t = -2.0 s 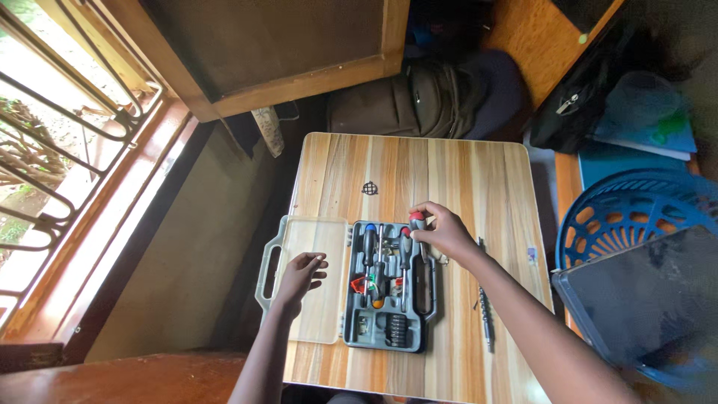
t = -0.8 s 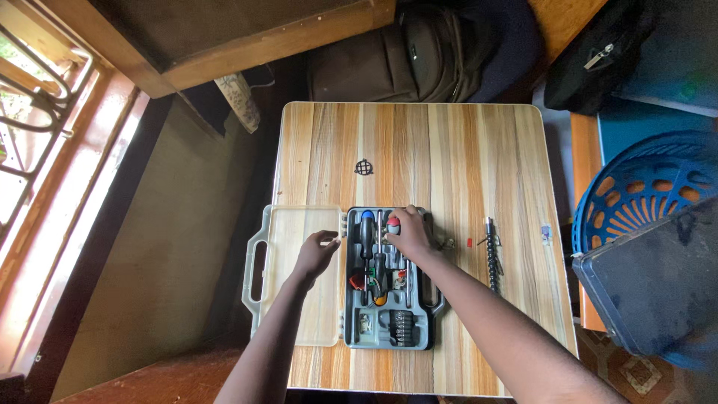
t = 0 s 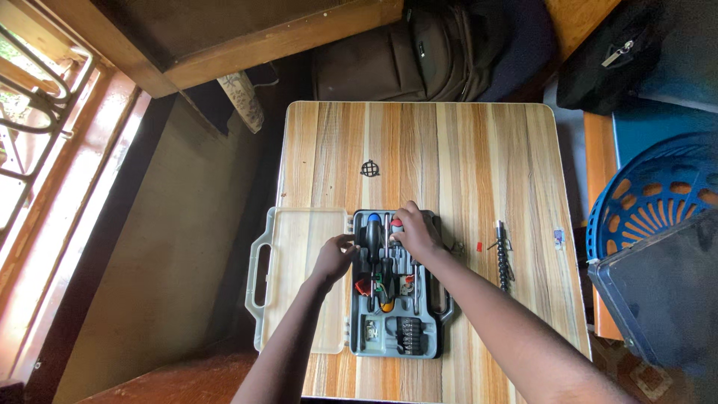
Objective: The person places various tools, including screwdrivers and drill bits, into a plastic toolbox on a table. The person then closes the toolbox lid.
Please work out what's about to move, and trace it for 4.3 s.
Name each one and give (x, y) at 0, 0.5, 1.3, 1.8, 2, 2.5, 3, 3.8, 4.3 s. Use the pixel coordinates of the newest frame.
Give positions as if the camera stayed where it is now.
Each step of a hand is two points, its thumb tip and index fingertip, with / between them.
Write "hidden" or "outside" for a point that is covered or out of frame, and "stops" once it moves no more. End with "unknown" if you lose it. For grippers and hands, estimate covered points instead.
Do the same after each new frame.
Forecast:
black flexible shaft bit extension: (503, 269) (503, 269) (503, 269) (503, 269) (503, 269) (503, 269) (503, 269) (503, 269) (516, 277)
small silver metal piece: (459, 247) (459, 247) (459, 247) (437, 255) (427, 258) (404, 267) hidden hidden hidden
left hand: (357, 248)/(354, 238) (356, 248)/(353, 237) (345, 268)/(341, 256) (344, 268)/(339, 259) (342, 270)/(339, 263) (346, 255)/(346, 246) (429, 259)/(430, 242) (478, 250)/(482, 238) (484, 248)/(473, 236)
right hand: (391, 239)/(396, 221) (396, 237)/(394, 220) (473, 246)/(473, 235) (450, 254)/(442, 248) (454, 252)/(450, 245) (407, 262)/(410, 262) (469, 259)/(477, 244) (485, 253)/(494, 239) (488, 247)/(495, 248)

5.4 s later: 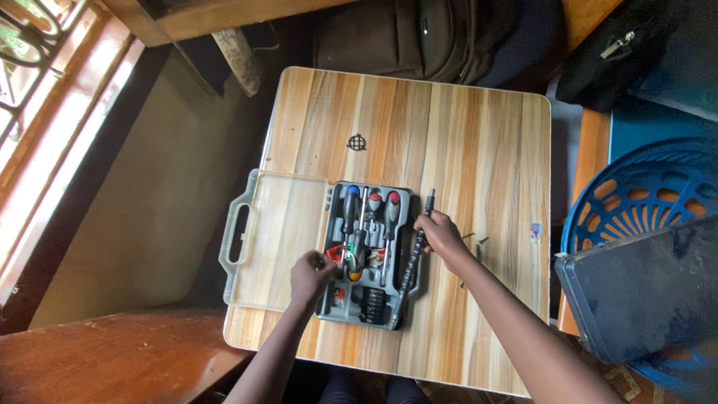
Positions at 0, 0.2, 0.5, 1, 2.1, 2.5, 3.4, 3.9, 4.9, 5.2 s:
black flexible shaft bit extension: (414, 258) (380, 245) (372, 254) (368, 254) (410, 240) stops
left hand: (333, 264)/(326, 266) (360, 236)/(359, 236) (373, 239)/(375, 225) (383, 253)/(369, 240) (466, 239)/(472, 228) (470, 238)/(470, 229) (335, 235)/(337, 236) (384, 239)/(392, 235) (447, 249)/(451, 244) (404, 241)/(404, 237)
right hand: (419, 220)/(417, 230) (390, 208)/(392, 215) (374, 213)/(386, 211) (369, 225)/(387, 232) (474, 252)/(478, 234) (479, 242)/(479, 237) (378, 246)/(383, 242) (440, 257)/(439, 252) (480, 258)/(483, 256) (464, 255)/(470, 254)

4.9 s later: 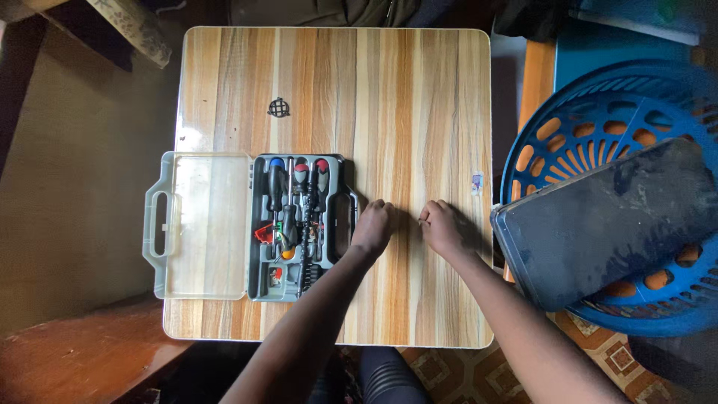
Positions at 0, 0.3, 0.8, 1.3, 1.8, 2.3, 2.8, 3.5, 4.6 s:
black flexible shaft bit extension: (306, 230) (306, 230) (306, 230) (306, 230) (306, 230) (306, 230) (306, 230) (277, 242) (240, 255)
left hand: (385, 219)/(388, 214) (328, 220)/(328, 216) (257, 228)/(257, 226) (268, 225)/(268, 224) (269, 217)/(269, 223) (256, 199)/(256, 182) (263, 212)/(267, 200) (249, 210)/(248, 195) (215, 239)/(218, 230)
right hand: (423, 223)/(425, 220) (408, 222)/(413, 220) (320, 227)/(324, 224) (328, 233)/(326, 230) (322, 205)/(330, 205) (327, 204)/(324, 176) (306, 226)/(290, 168) (313, 208)/(327, 184) (288, 169)/(303, 143)

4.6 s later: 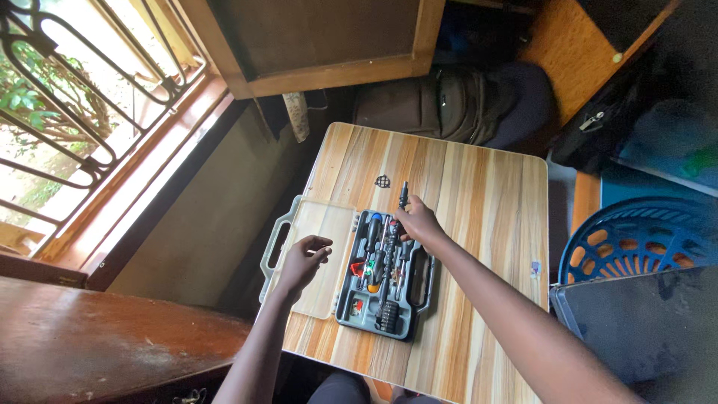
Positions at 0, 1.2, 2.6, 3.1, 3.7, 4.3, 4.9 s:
black flexible shaft bit extension: (390, 247) (400, 259) (346, 268) (343, 267) (341, 262) stops
left hand: (329, 251)/(330, 247) (355, 265)/(353, 268) (339, 243)/(347, 237) (345, 258)/(363, 221) (337, 279)/(348, 236) (300, 252)/(301, 234) (272, 239)/(270, 248)
right hand: (396, 214)/(406, 200) (410, 225)/(419, 222) (355, 250)/(364, 239) (411, 245)/(415, 235) (413, 269)/(430, 255) (411, 275)/(432, 253) (424, 267)/(433, 269)

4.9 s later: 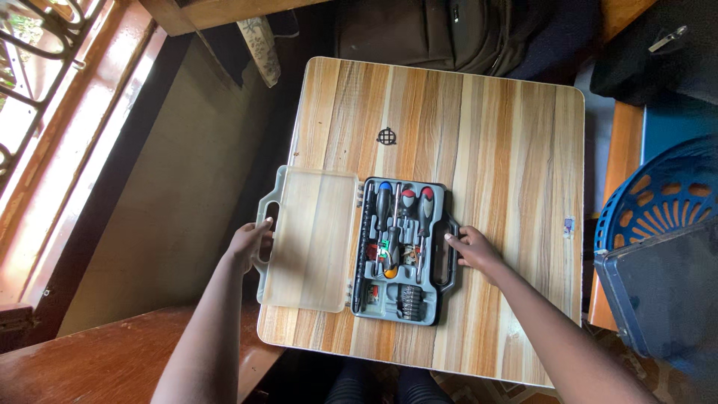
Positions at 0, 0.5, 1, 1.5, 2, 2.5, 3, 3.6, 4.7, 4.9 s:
stubby red and grey screwdriver: (408, 199) (408, 199) (408, 199) (408, 199) (408, 199) (408, 199) hidden hidden (434, 223) (452, 256)
black flexible shaft bit extension: (362, 247) (362, 247) (362, 247) (362, 247) (362, 247) (362, 247) (362, 247) (362, 247) (369, 238) (388, 235)
grey plastic toolbox: (399, 251) (399, 251) (399, 251) (399, 251) (399, 251) (399, 251) (399, 251) (399, 251) (401, 264) (405, 273)
translucent plastic toolbox lid: (310, 238) (310, 235) (310, 238) (299, 241) (331, 240) (318, 234) (316, 239) (338, 235) (356, 209) (381, 192)
small red plastic piece: (375, 291) (375, 291) (375, 291) (375, 291) (375, 291) (375, 291) (375, 291) (375, 291) (355, 279) (352, 264)
left hand: (269, 221)/(269, 230) (265, 210)/(271, 222) (272, 200)/(285, 214) (249, 201)/(263, 213) (342, 205)/(329, 214) (316, 197)/(303, 208) (324, 160)/(314, 147) (371, 165)/(357, 157) (354, 186)/(340, 171) (400, 178)/(393, 164)
right hand: (447, 236)/(455, 233) (443, 234)/(452, 232) (449, 241)/(449, 239) (447, 244)/(451, 239) (446, 236)/(450, 242) (445, 238)/(446, 240) (395, 199)/(394, 180) (397, 185)/(388, 180) (450, 277)/(455, 271) (459, 315)/(463, 317)

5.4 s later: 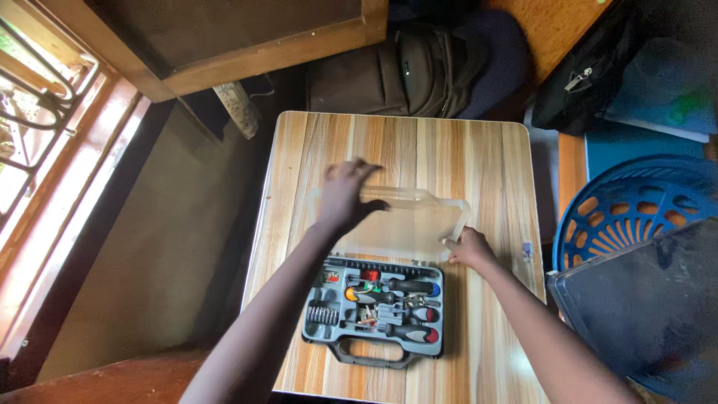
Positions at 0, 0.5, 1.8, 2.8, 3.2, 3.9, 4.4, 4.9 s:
translucent plastic toolbox lid: (389, 224) (387, 223) (387, 217) (385, 215) (387, 214) (393, 217) (380, 228) (372, 269)
left hand: (384, 208)/(375, 171) (318, 264)/(317, 253) (381, 280)/(389, 262) (410, 275)/(414, 260) (409, 276)/(414, 261) (411, 275)/(411, 267) (407, 281)/(404, 265) (255, 244)/(286, 261)
right hand: (444, 242)/(448, 236) (440, 248)/(442, 242) (438, 229)/(448, 228) (437, 250)/(439, 236) (440, 253)/(442, 239) (437, 274)/(443, 253) (434, 264)/(442, 243) (445, 267)/(444, 254)

